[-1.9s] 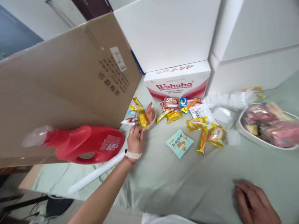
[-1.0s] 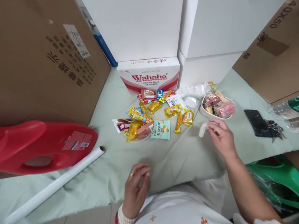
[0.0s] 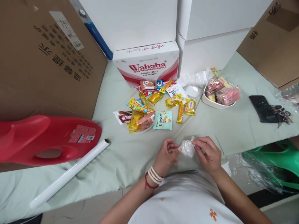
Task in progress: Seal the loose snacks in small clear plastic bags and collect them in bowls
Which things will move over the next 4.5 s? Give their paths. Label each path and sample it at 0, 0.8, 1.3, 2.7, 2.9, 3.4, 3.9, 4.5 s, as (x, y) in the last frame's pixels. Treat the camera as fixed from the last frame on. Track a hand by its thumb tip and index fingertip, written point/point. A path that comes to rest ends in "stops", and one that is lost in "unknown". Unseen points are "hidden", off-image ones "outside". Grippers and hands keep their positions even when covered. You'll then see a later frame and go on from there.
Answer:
clear plastic wrap piece: (187, 147) (180, 139) (170, 137) (172, 145) (172, 144) (171, 148) (168, 151) (177, 152)
left hand: (181, 148)/(175, 142) (158, 141)/(155, 142) (174, 138)/(175, 142) (172, 147)/(167, 144) (169, 139)/(165, 146) (144, 142)/(147, 145) (140, 168)/(140, 161) (155, 137)/(158, 142)
right hand: (196, 145)/(191, 144) (200, 135)/(200, 134) (184, 134)/(181, 128) (186, 156)/(178, 157) (190, 152)/(182, 153) (202, 155)/(195, 145) (182, 137)/(181, 138) (196, 142)/(194, 141)

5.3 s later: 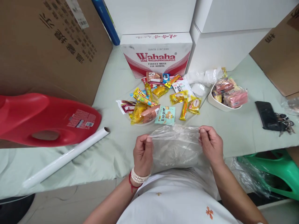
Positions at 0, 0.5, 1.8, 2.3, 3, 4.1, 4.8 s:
clear plastic wrap piece: (176, 145) (180, 145) (177, 150) (179, 148) (178, 140) (177, 137) (180, 135)
yellow wrapped cake snack: (179, 97) (179, 97) (175, 139) (178, 139) (178, 139) (176, 136) (180, 134)
left hand: (149, 138)/(150, 140) (159, 150)/(164, 148) (162, 143)/(161, 130) (156, 167)/(160, 167) (162, 133)/(154, 120) (176, 142)/(179, 141) (182, 142)/(181, 142)
right hand: (202, 130)/(199, 130) (201, 127)/(199, 129) (184, 141)/(178, 135) (202, 161)/(197, 159) (180, 126)/(179, 124) (181, 151)/(177, 154) (189, 138)/(183, 134)

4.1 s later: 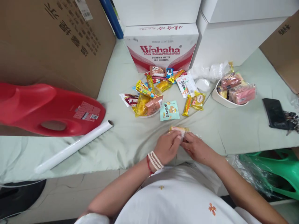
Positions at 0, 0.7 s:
left hand: (177, 137)/(181, 136) (184, 137)/(182, 137)
right hand: (183, 146)/(178, 148) (191, 133)/(185, 129)

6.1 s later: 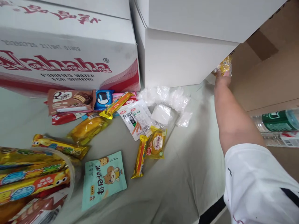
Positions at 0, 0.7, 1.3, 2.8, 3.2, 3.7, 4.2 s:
clear plastic bowl: (37, 187) (37, 187) outside (215, 118) (215, 122) stops
clear plastic wrap piece: (185, 119) (185, 119) (185, 119) (185, 119) (185, 123) (152, 221) outside

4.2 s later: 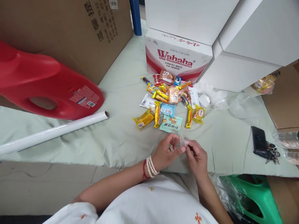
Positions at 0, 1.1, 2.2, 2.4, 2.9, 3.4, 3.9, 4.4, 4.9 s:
clear plastic wrap piece: (182, 142) (175, 156) (180, 155) (178, 152) (181, 138) (189, 139) (183, 142) (181, 140) (178, 138)
left hand: (181, 142)/(176, 142) (185, 138)/(181, 139) (188, 136)/(185, 140) (182, 132)/(179, 136) (174, 121)/(169, 126) (180, 138)/(172, 138) (174, 128)/(166, 129) (176, 139)/(168, 132) (168, 134)/(161, 126)
right hand: (185, 146)/(183, 144) (185, 141)/(184, 141) (189, 136)/(188, 137) (190, 136)/(188, 136) (201, 135)/(200, 137) (209, 132)/(207, 133) (194, 140)/(192, 143) (195, 134)/(195, 138) (194, 142)/(192, 143)

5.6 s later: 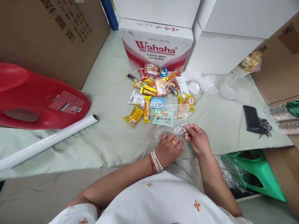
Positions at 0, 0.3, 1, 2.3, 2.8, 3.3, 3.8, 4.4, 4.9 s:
clear plastic wrap piece: (174, 124) (175, 123) (176, 127) (177, 127) (176, 131) (173, 141) (164, 135) (169, 138) (167, 134)
left hand: (184, 149)/(182, 143) (181, 142)/(181, 144) (177, 137)/(175, 140) (178, 134)/(175, 140) (179, 143)/(173, 147) (153, 141)/(148, 144) (157, 136)/(153, 129) (143, 131)/(139, 127) (159, 137)/(160, 134)
right hand: (186, 126)/(186, 128) (187, 125)/(186, 127) (179, 141)/(179, 143) (181, 146)/(182, 148) (180, 150)/(181, 152) (193, 146)/(195, 142) (168, 129)/(166, 133) (196, 132)/(196, 128) (179, 132)/(176, 132)

